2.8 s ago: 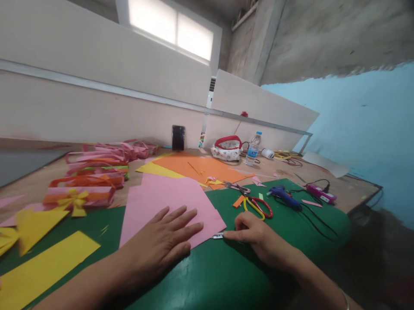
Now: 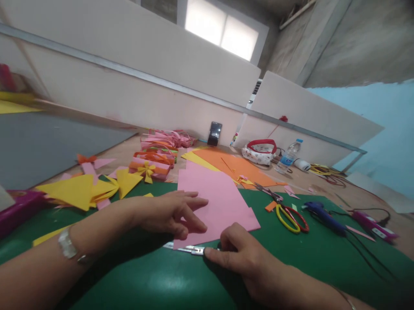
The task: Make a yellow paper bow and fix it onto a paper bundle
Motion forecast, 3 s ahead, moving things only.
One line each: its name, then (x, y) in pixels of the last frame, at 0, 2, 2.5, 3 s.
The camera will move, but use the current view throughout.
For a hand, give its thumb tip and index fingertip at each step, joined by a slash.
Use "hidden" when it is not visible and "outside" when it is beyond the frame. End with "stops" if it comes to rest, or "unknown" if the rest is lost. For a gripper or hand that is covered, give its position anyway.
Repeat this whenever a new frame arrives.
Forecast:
large pink paper sheet: (212, 202) (224, 217) (227, 232) (228, 229)
left hand: (192, 241)/(206, 231) (184, 247)/(206, 206) unknown
right hand: (217, 273)/(205, 262) (236, 283)/(224, 267) outside/(253, 293) (285, 293)/(271, 295)

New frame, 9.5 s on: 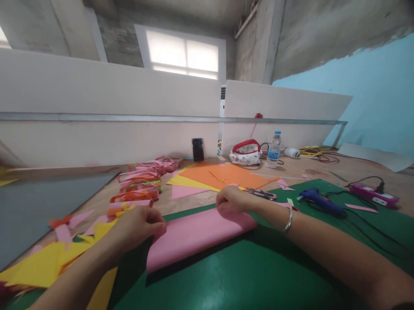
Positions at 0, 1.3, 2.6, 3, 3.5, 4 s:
large pink paper sheet: (197, 234) (207, 234) (202, 238) (212, 234) (212, 233) (195, 238)
left hand: (165, 226)/(160, 235) (210, 225)/(210, 217) unknown
right hand: (214, 208)/(217, 207) (214, 211)/(214, 206) (210, 252)/(223, 239) (241, 242)/(249, 230) (230, 237)/(238, 230) (231, 249)/(236, 234)

